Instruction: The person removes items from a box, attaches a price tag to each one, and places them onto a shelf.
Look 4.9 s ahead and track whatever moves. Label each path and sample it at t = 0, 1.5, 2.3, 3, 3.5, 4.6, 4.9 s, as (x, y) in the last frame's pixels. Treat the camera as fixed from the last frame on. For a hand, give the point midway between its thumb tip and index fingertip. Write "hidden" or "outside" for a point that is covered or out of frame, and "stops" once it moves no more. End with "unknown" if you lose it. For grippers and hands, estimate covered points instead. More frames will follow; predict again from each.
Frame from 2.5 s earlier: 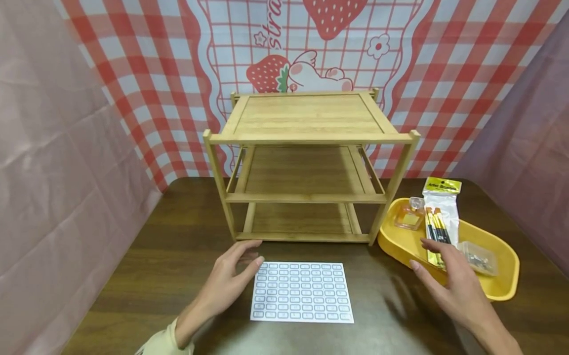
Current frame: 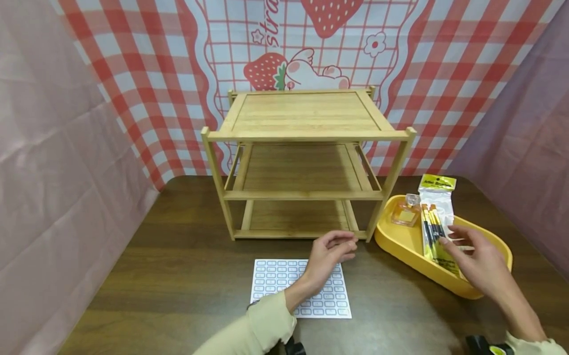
left hand: (358, 238) (378, 238) (381, 237) (386, 234) stops

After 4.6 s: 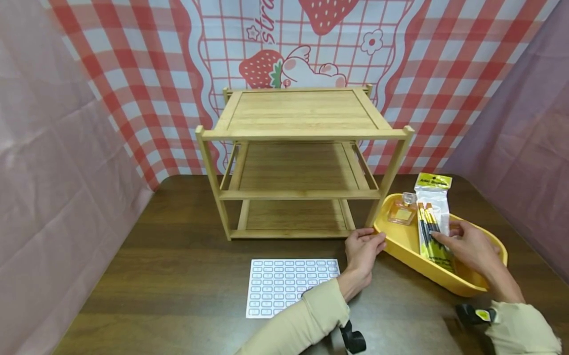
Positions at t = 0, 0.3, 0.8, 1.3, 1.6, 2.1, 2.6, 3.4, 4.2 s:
pack of artist paintbrushes: (433, 222) (433, 221) (433, 220) (433, 220) (433, 220) (434, 218) (435, 216) (444, 209) (461, 198)
right hand: (445, 230) (447, 227) (447, 223) (446, 222) (444, 224) (445, 227) (442, 227) (444, 216) (460, 208)

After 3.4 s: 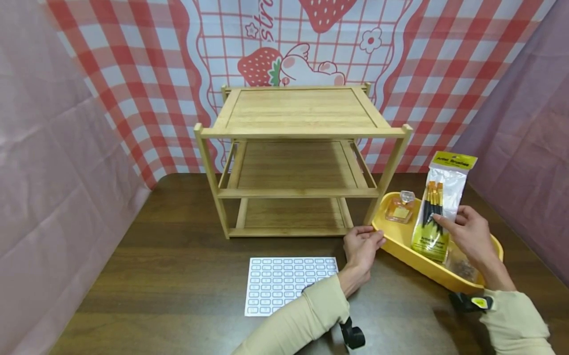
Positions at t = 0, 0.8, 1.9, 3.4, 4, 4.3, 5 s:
pack of artist paintbrushes: (441, 207) (458, 196) (425, 224) (375, 269) (370, 276) (367, 279) (366, 282)
left hand: (383, 229) (384, 229) (363, 232) (274, 236) (264, 239) stops
right hand: (441, 214) (457, 206) (425, 235) (380, 274) (374, 280) stops

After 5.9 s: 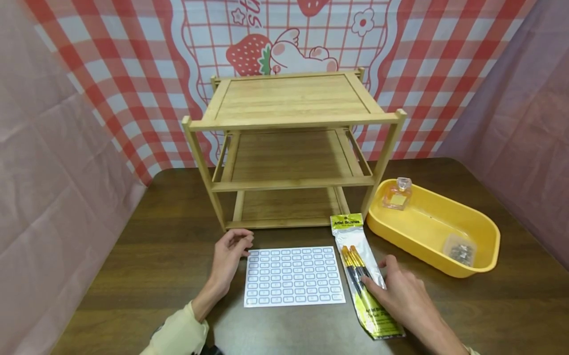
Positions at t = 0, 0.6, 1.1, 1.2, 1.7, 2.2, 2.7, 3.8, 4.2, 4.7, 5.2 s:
left hand: (257, 235) (254, 235) (254, 238) (255, 240) (258, 246) (261, 251) (262, 253) (260, 255) stops
right hand: (376, 271) (375, 265) (355, 253) (351, 252) (339, 249) (331, 251) stops

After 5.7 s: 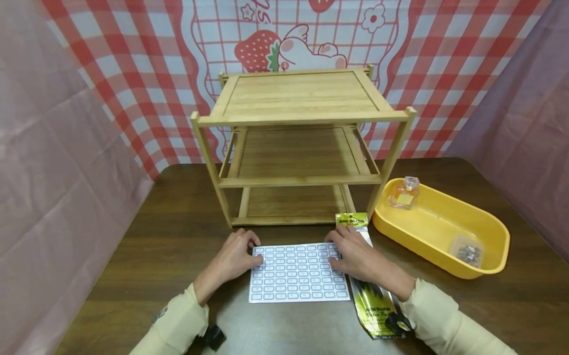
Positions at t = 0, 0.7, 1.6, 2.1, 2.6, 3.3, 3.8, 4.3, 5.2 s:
left hand: (266, 253) (265, 249) (262, 240) stops
right hand: (333, 251) (333, 248) (335, 243) (338, 238) (326, 233) (287, 247) (277, 247) (272, 246) (270, 246)

